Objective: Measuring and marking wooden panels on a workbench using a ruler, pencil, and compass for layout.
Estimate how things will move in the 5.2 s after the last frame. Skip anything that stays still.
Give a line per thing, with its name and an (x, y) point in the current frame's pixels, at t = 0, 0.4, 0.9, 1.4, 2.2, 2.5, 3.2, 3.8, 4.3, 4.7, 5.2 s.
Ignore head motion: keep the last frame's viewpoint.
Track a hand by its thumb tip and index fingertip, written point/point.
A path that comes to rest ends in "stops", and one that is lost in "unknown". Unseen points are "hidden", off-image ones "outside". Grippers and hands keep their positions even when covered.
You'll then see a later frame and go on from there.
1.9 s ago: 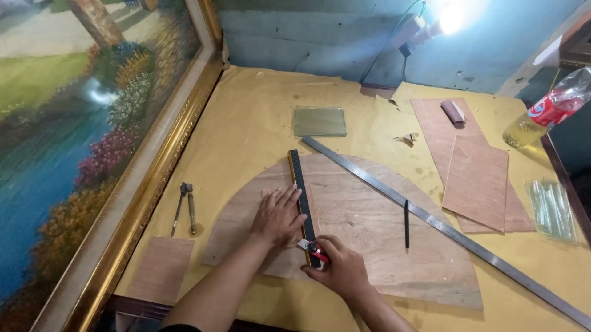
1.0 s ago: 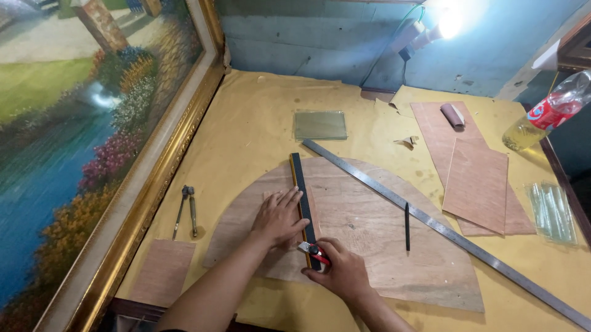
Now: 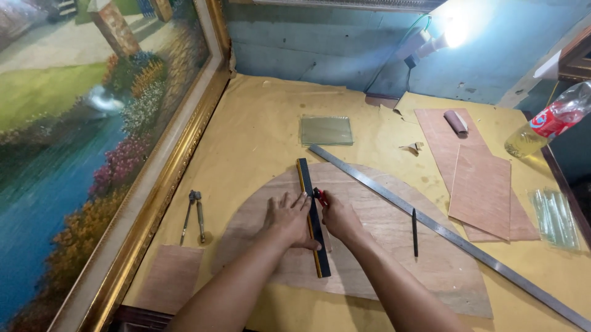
red utility knife: (322, 198) (321, 198) (322, 213) (330, 252) (348, 243) (325, 207) (330, 245) (349, 270) (321, 200) (330, 244) (339, 287)
left hand: (321, 249)/(309, 199) (315, 236)/(312, 197) (323, 251)/(310, 201) (320, 249)/(310, 203) (321, 253)/(310, 204) (321, 252)/(310, 202) (319, 251)/(310, 204) (321, 253)/(309, 205) (303, 243)/(311, 201) (320, 250)/(310, 203) (323, 257)/(310, 204)
right hand: (323, 206)/(322, 194) (320, 205)/(320, 191) (322, 217)/(320, 204) (332, 251)/(327, 238) (349, 239)/(345, 218) (325, 208)/(323, 194) (329, 246)/(327, 232) (351, 263)/(345, 245) (322, 203)/(320, 190) (329, 245)/(327, 231) (348, 284)/(336, 265)

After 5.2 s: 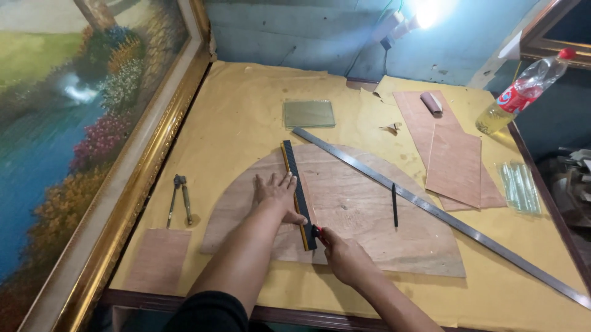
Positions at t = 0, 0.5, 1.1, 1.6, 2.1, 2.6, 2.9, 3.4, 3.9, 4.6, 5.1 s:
black and gold frame moulding strip: (298, 195) (297, 196) (336, 177) stops
red utility knife: (320, 235) (320, 222) (363, 220) (374, 229) stops
small plywood panel: hidden (282, 204) (280, 206) (285, 203) (280, 184) (283, 182) (311, 159) (262, 119) (250, 120) stops
thin plywood offcut strip: hidden hidden hidden (313, 203) (333, 184) (311, 202) (297, 214) hidden hidden (299, 197) (170, 247)
left hand: (307, 225)/(294, 177) (298, 207)/(287, 181) (273, 218)/(257, 196) (282, 207)/(277, 209) (277, 193)/(273, 184) (270, 179)/(269, 179) (269, 185)/(267, 180) (287, 193)/(277, 182) (287, 191)/(277, 180) (240, 191)/(247, 184) (114, 284)/(130, 282)
right hand: (331, 247)/(320, 232) (311, 239)/(326, 229) (352, 223)/(371, 207) (311, 219)/(317, 223) (325, 207)/(329, 201) (308, 202)/(305, 206) (329, 186)/(326, 179) (277, 133)/(281, 129) (277, 119)/(282, 129) (296, 210)/(303, 214) (153, 263)/(157, 272)

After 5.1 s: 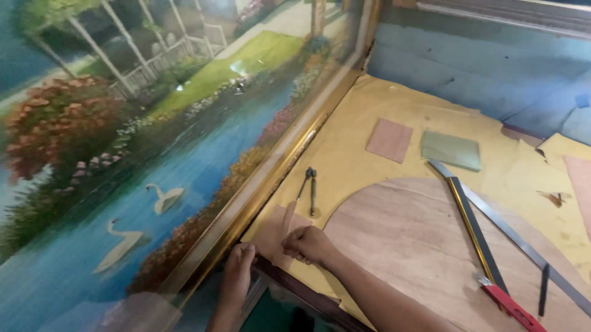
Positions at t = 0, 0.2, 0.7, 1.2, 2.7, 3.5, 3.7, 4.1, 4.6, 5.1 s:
black and gold frame moulding strip: (476, 231) (476, 231) (476, 231) (476, 231) (476, 231) (476, 231) (476, 231) (476, 231) (488, 191) (405, 290)
medium rectangular plywood panel: outside outside outside outside (557, 240) (392, 229) (391, 236) (408, 226) stops
left hand: (250, 245)/(257, 248) (245, 251)/(255, 256) (342, 248)/(345, 249) (511, 309)/(508, 309) (518, 255)/(507, 254) (354, 214)/(358, 204) (361, 197)/(361, 189) (426, 243)/(429, 229) (435, 271)/(439, 254) (417, 309)/(428, 284)
right hand: (286, 242)/(286, 250) (274, 240)/(290, 258) (450, 258)/(437, 264) outside (554, 286)/(550, 284) (514, 264)/(520, 261) (561, 284)/(570, 269) (505, 257)/(513, 253) (502, 234)/(514, 219) (472, 325)/(454, 299)

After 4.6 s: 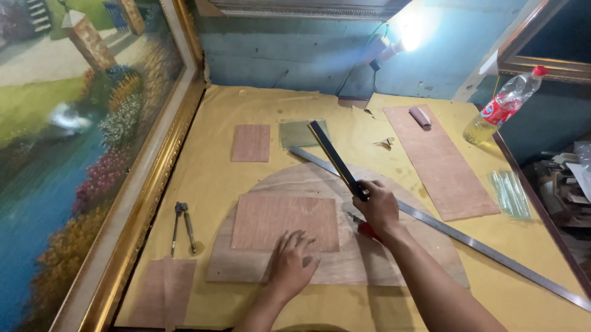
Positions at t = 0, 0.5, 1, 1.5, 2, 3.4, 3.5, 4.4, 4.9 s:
black and gold frame moulding strip: (339, 162) (308, 280) (310, 292) (318, 295) stops
long steel ruler: (434, 223) (434, 223) (434, 223) (444, 228) (441, 228) (413, 244) (414, 245) (400, 246) (398, 245)
black pencil: (393, 221) (393, 221) (393, 221) (393, 221) (393, 221) (393, 221) (393, 221) (309, 223) (318, 219)
left hand: (315, 257)/(314, 240) (313, 300)/(313, 273) (311, 306)/(311, 286) (329, 260)/(322, 238) (330, 253)/(322, 227) (256, 236)/(231, 239) stops
right hand: (354, 198)/(358, 181) (354, 290)/(337, 275) (353, 311)/(342, 289) (423, 226)/(430, 211) (419, 217)/(416, 211) (392, 225)/(404, 237) (391, 216)/(402, 229) (320, 226)/(309, 211) (308, 203)/(308, 211)

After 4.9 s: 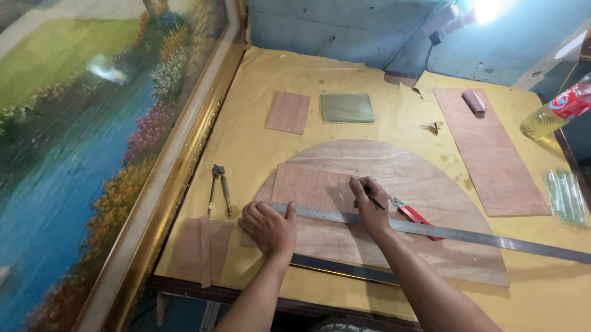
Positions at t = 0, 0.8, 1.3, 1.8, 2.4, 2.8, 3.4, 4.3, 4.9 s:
black pencil: (369, 196) (345, 191) (342, 193) (340, 196) (338, 197) (338, 198) (356, 189) (387, 207) (387, 207)
right hand: (353, 179)/(352, 188) (330, 191)/(328, 196) (326, 193)/(326, 199) (324, 195)/(324, 197) (324, 198)/(323, 200) (322, 198)/(322, 200) (340, 185)/(338, 188) (372, 208)/(372, 210) (371, 207)/(371, 208)

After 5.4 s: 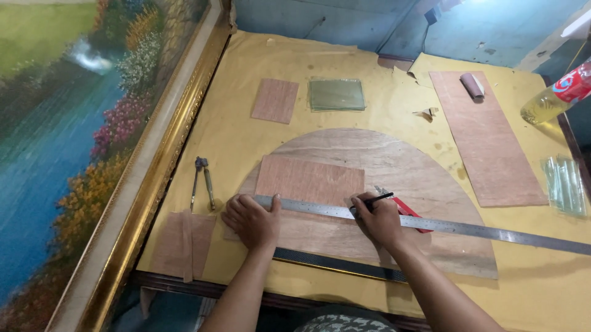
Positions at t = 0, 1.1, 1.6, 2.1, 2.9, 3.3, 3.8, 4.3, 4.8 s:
long steel ruler: (434, 225) (432, 225) (432, 224) (437, 227) (447, 192) (443, 196) (437, 194) (426, 188) (423, 187)
black pencil: (373, 200) (373, 201) (378, 194) (380, 222) (377, 174) (377, 179) (377, 171) (329, 154) (326, 153)
left hand: (275, 200)/(251, 201) (276, 199)/(250, 201) (276, 200)/(251, 201) (275, 200)/(250, 202) (314, 207)/(285, 182) (281, 169)/(258, 167) stops
right hand: (355, 200)/(356, 200) (355, 200)/(356, 201) (360, 194)/(358, 197) (369, 228)/(369, 209) (371, 184)/(369, 169) (370, 189)/(366, 173) (366, 174)/(367, 154) (314, 152)/(310, 149) (311, 154)/(310, 155)

